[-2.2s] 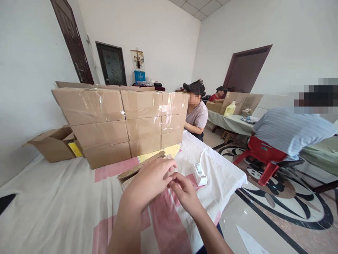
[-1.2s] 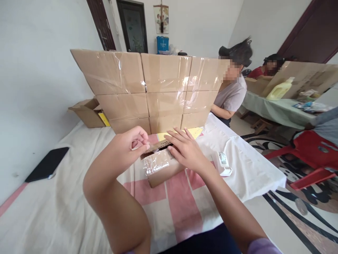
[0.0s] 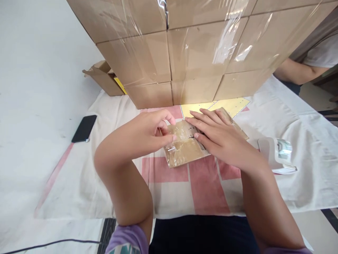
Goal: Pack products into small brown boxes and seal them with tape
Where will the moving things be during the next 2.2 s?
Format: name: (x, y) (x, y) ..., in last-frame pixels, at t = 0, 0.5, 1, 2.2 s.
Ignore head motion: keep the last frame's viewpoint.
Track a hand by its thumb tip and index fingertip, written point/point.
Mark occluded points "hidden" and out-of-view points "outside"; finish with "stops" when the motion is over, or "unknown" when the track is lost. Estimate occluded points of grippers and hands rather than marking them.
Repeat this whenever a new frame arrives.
small brown box with black print: (201, 141) (196, 140) (193, 139) (208, 145)
left hand: (173, 135)/(172, 131) (174, 141)/(176, 128) (171, 142)/(176, 128) (180, 146)/(175, 126)

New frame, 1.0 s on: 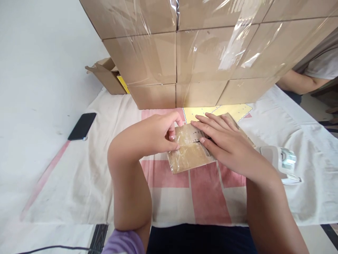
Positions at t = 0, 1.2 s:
small brown box with black print: (203, 145) (217, 152)
left hand: (175, 146)/(180, 131) (184, 151)/(178, 129)

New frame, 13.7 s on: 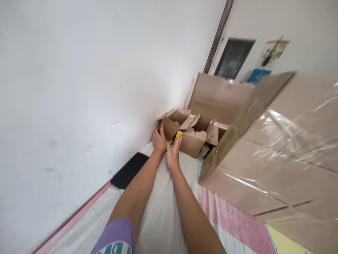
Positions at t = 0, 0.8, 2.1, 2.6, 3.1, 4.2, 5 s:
right hand: (169, 144)/(179, 136) (174, 144)/(186, 137) unknown

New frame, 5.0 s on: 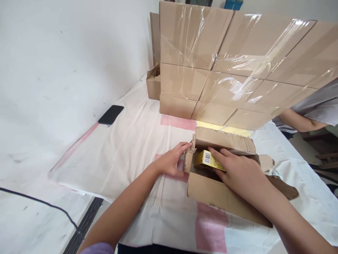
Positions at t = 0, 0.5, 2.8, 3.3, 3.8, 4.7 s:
small brown box with torn flaps: (224, 173) (224, 172) hidden (232, 160) (226, 160) (228, 160)
yellow product carton: (214, 162) (214, 163) (241, 153) stops
right hand: (219, 165)/(210, 148) (218, 166)/(210, 149) (284, 161)/(269, 152) (295, 164)/(268, 149) (292, 162)/(261, 148) (269, 161)/(254, 165)

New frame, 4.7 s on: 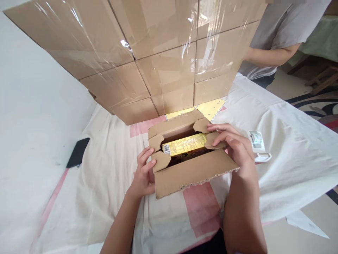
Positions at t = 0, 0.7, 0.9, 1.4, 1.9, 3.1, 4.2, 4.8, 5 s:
small brown box with torn flaps: (187, 154) (190, 153) (189, 146) (187, 142) (185, 144) (184, 149) (171, 133) stops
left hand: (166, 181)/(156, 161) (163, 175)/(152, 155) (156, 160)/(142, 141) (156, 152)/(148, 125) (155, 152)/(155, 148) (143, 161)/(156, 143) (195, 165)/(179, 145) (256, 162)/(263, 138) (256, 162)/(263, 138)
right hand: (226, 136)/(214, 148) (240, 139)/(223, 148) (253, 140)/(227, 135) (219, 138)/(220, 117) (214, 137)/(205, 130) (215, 138)/(204, 131) (300, 137)/(281, 132) (290, 134)/(279, 130) (284, 136)/(289, 127)

